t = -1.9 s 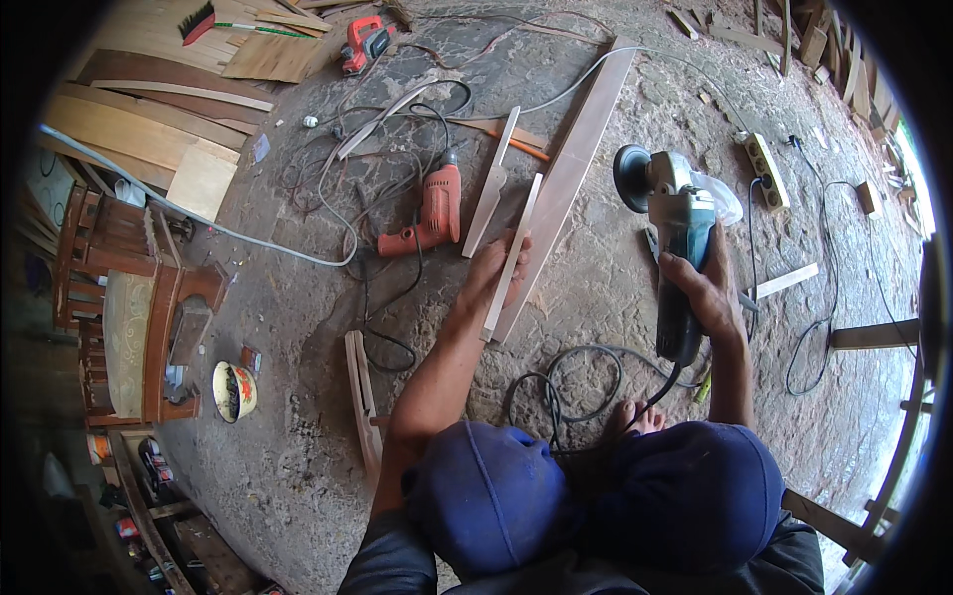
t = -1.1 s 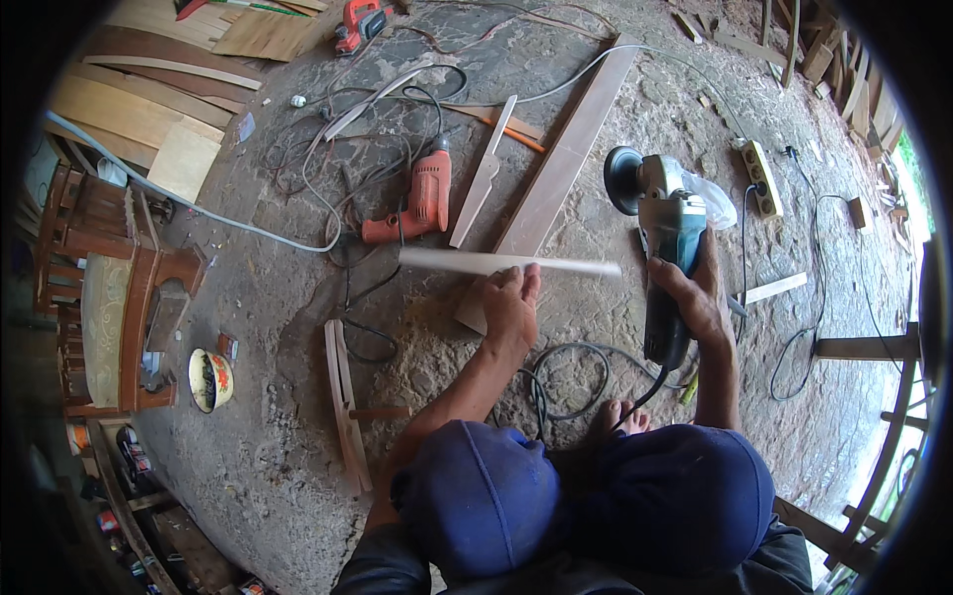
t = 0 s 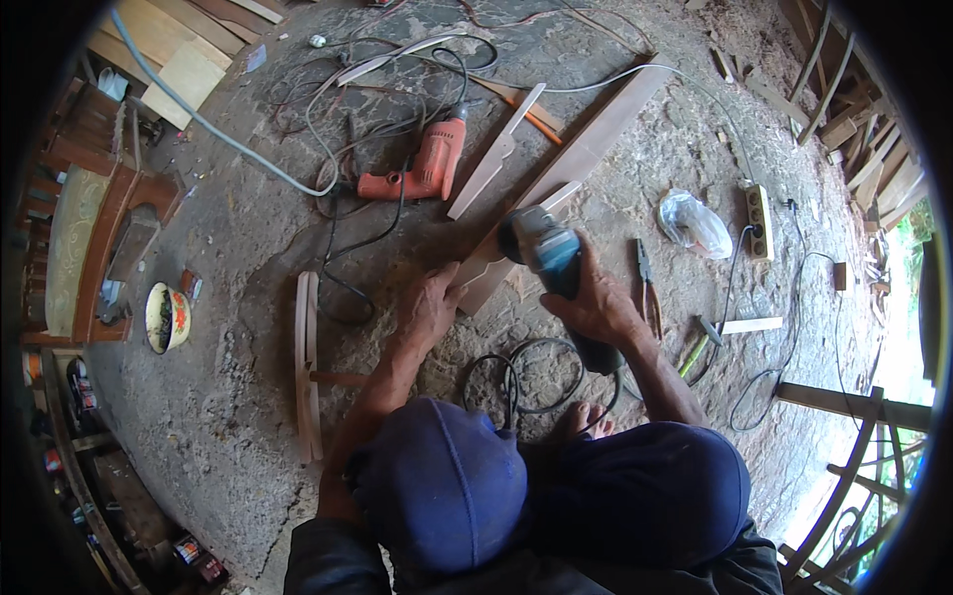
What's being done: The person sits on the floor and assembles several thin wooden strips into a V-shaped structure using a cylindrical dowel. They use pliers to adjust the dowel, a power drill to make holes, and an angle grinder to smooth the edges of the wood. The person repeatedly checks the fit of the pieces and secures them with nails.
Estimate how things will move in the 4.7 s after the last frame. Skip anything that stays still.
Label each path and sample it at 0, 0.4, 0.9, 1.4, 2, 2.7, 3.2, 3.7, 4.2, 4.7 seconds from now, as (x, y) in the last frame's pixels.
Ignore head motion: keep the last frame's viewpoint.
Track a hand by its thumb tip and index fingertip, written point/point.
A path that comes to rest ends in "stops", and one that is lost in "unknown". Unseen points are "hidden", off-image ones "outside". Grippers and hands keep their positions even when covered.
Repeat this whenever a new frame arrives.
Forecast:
teal angle grinder: (560, 271) (574, 253) (615, 226) (565, 257) (578, 251) (629, 215) (659, 255) (657, 268) (629, 278) (569, 282)
shaped thin wooden strip: (491, 253) (498, 253) (502, 252) (491, 260) (498, 254) (506, 243) (542, 311) stops
shaped thin wooden strip: (497, 150) (497, 150) (497, 150) (497, 150) (497, 150) (497, 150) (497, 150) (499, 165) (517, 217) (504, 244)
left hand: (461, 289)/(454, 265) (461, 291)/(454, 267) (462, 291)/(453, 268) (462, 291)/(455, 267) (462, 290)/(454, 267) (461, 290)/(454, 268) (503, 271)/(493, 253) (499, 206)/(495, 213) (471, 272)/(467, 245) (467, 291)/(459, 271)
right hand: (549, 300)/(584, 230) (559, 277)/(596, 213) (594, 242)/(631, 196) (552, 283)/(587, 217) (561, 275)/(598, 210) (610, 228)/(653, 191) (644, 267)/(677, 226) (642, 285)/(676, 238) (612, 301)/(652, 249) (556, 311)/(592, 238)

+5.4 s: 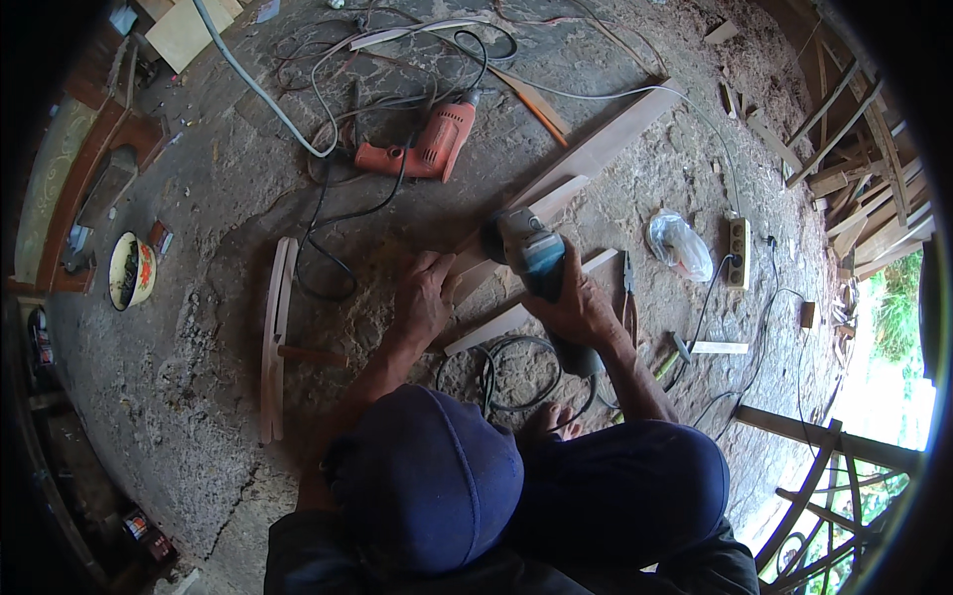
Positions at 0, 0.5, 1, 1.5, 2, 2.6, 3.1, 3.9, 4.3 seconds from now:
teal angle grinder: (545, 272) (572, 254) (602, 225) (546, 268) (651, 222) (664, 267) (629, 269) (535, 279) (565, 264)
shaped thin wooden strip: (491, 241) (501, 236) (506, 237) (494, 243) (521, 228) (465, 215) (487, 239) (485, 254) (494, 252)
left hand: (456, 280)/(451, 257) (453, 280)/(450, 257) (455, 278)/(450, 257) (453, 281)/(450, 258) (466, 269)/(458, 245) (461, 181)/(452, 180) (453, 251)/(473, 257) (446, 286)/(443, 273) (445, 285)/(443, 273)
right hand: (534, 297)/(570, 234) (555, 274)/(594, 217) (580, 237)/(616, 198) (532, 295)/(568, 227) (635, 225)/(662, 214) (651, 277)/(677, 240) (614, 283)/(650, 241) (524, 305)/(566, 241) (545, 285)/(586, 230)

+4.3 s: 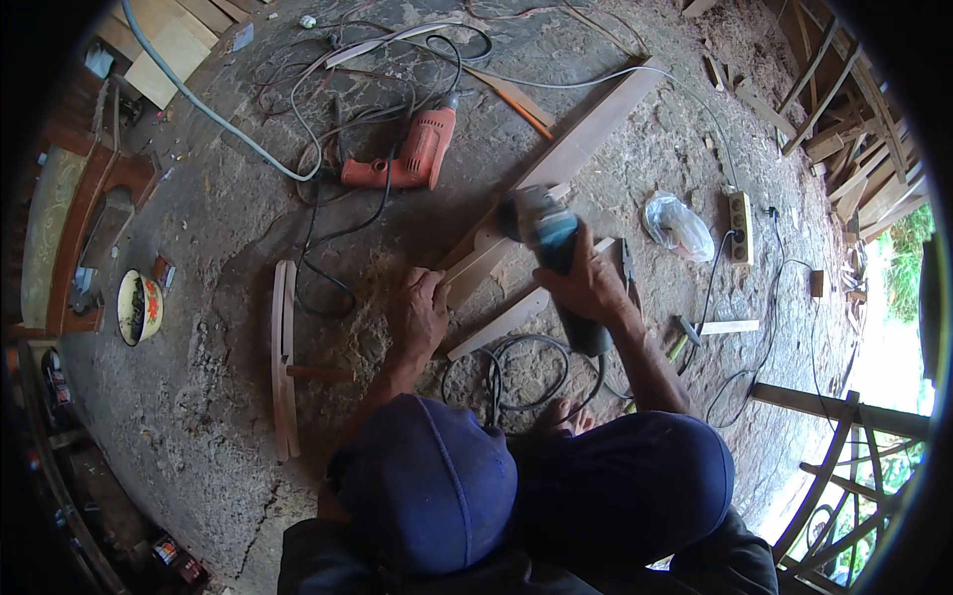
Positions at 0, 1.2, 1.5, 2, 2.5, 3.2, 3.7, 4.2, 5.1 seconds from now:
teal angle grinder: (560, 253) (575, 235) (540, 253) (557, 246) (522, 266) (552, 240) (549, 248) (552, 242) (602, 222)
left hand: (443, 286)/(440, 274) (441, 287)/(439, 275) (441, 282)/(438, 269) (440, 281)/(437, 270) (440, 280)/(436, 269) (441, 281)/(438, 270) (443, 283)/(439, 270) (430, 293)/(418, 292) (427, 292)/(415, 290)
right hand: (542, 276)/(579, 217) (559, 253)/(596, 205) (532, 279)/(562, 216) (535, 273)/(573, 215) (513, 296)/(542, 227) (540, 260)/(578, 206) (537, 268)/(575, 210) (539, 265)/(575, 210) (583, 231)/(625, 189)

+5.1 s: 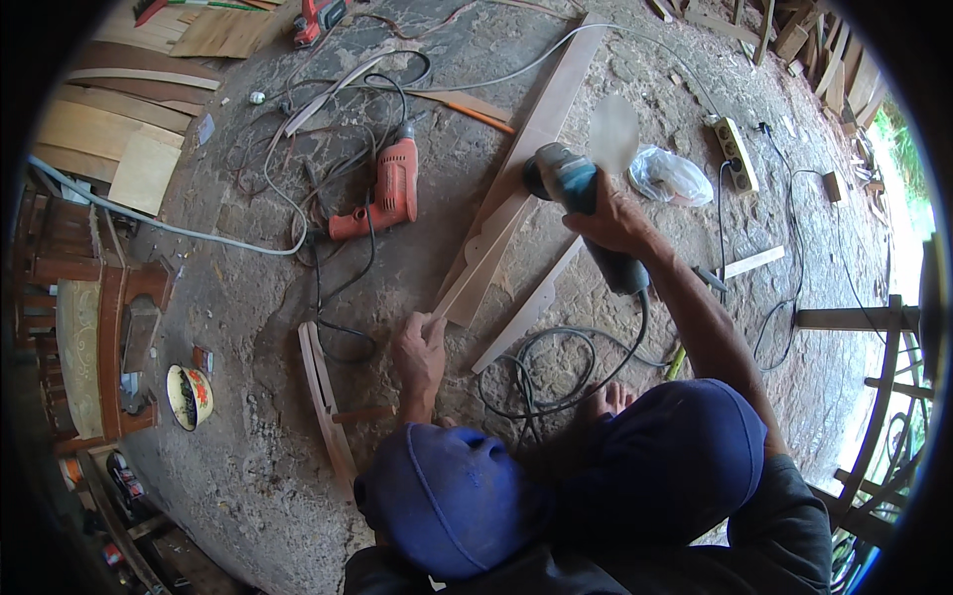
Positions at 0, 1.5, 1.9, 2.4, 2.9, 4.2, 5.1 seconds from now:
teal angle grinder: (587, 204) (467, 315) (291, 382) (231, 328) (245, 309) (244, 328) (244, 328)
shaped thin wooden strip: (536, 300) (536, 300) (536, 300) (536, 300) (536, 300) (494, 193) (807, 37)
shaped thin wooden strip: (482, 250) (483, 250) (483, 250) (483, 250) (483, 250) (637, 121) (700, 81)
left hand: (441, 320)/(431, 322) (511, 382)/(509, 330) (331, 389)/(330, 376) (252, 328)/(250, 334) (271, 318)/(250, 330) (493, 227)/(487, 211) (577, 51)/(559, 23)
right hand: (570, 219)/(601, 163) (469, 339)/(466, 273) (480, 320)/(468, 272) (535, 244)/(531, 212) (537, 235)/(511, 211) (614, 150)/(614, 138) (685, 137)/(650, 97)

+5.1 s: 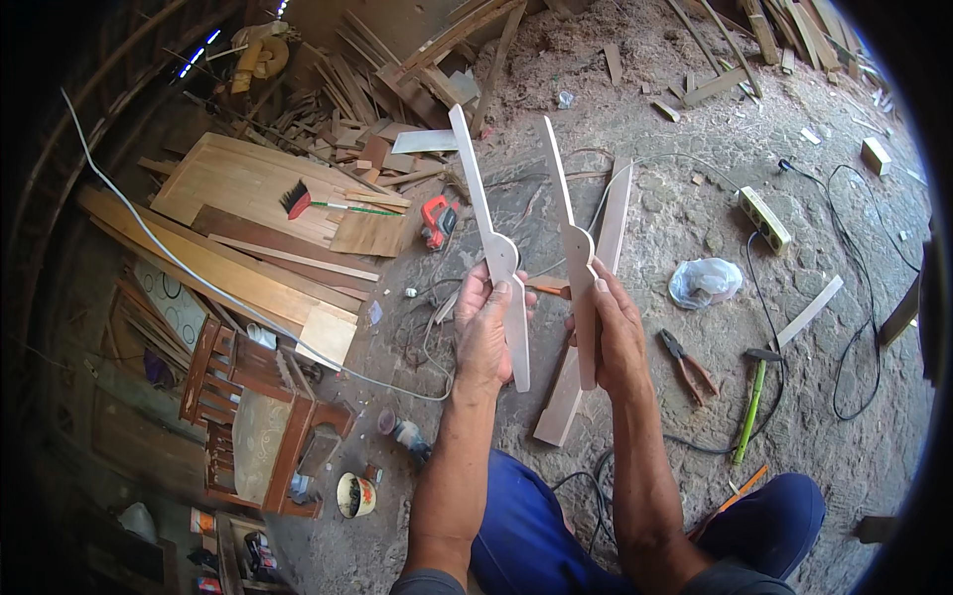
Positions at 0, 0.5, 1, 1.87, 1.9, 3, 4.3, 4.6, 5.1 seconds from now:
shaped thin wooden strip: (499, 253) (513, 258) (547, 257) (571, 288) (570, 287) (577, 233) (540, 260) (544, 265) (552, 267)
shaped thin wooden strip: (576, 250) (561, 252) (579, 267) (590, 294) (589, 293) (630, 257) (583, 266) (574, 265) (583, 262)
paired wooden strips with dowel: hidden hidden hidden (467, 516) (467, 517) (463, 278) (491, 284) stops
left hand: (506, 280)/(504, 262) (519, 282)/(516, 264) (559, 269)/(557, 249) (478, 535)/(468, 527) (478, 535)/(467, 527) (462, 274)/(478, 273) (483, 266)/(521, 251) (488, 268)/(527, 254) (490, 270)/(531, 263)
right hand: (598, 282)/(587, 262) (584, 287)/(572, 270) (571, 308)/(583, 281) (582, 334)/(592, 316) (581, 333)/(591, 316) (597, 300)/(596, 281) (590, 296)/(591, 274) (586, 298)/(585, 282) (592, 290)/(591, 270)

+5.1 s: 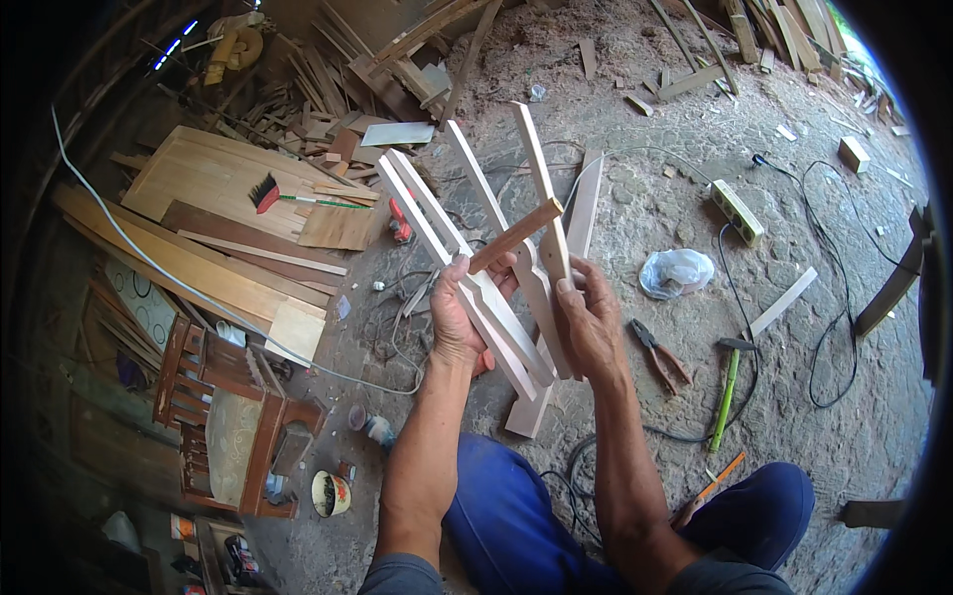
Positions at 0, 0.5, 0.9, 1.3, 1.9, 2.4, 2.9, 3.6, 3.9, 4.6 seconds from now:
shaped thin wooden strip: (521, 256) (528, 260) (565, 234) (571, 228) (568, 238) (564, 235) (553, 248) (546, 254) (565, 278) (518, 288)
shaped thin wooden strip: (552, 250) (547, 254) (582, 235) (587, 228) (583, 237) (577, 235) (560, 237) (555, 248) (576, 274) (530, 286)
paired wooden strips with dowel: (465, 275) (474, 274) (452, 276) (459, 277) (458, 279) (457, 282) (445, 282) (454, 285) (489, 349) (514, 403)
left hand: (457, 259)/(499, 252) (478, 261)/(514, 260) (455, 264)/(471, 265) (460, 262)/(476, 268) (424, 255)/(479, 265) (417, 256)/(476, 266) (399, 264)/(465, 254) (411, 258)/(466, 258) (480, 314)/(498, 335) (531, 304)/(542, 296)
right hand: (561, 279)/(561, 259) (542, 302)/(547, 261) (570, 287)/(584, 249) (580, 285)/(593, 243) (580, 288)/(587, 251) (583, 284)/(584, 252) (568, 294)/(574, 252) (560, 293)/(566, 256) (577, 303)/(582, 276) (527, 324)/(537, 295)

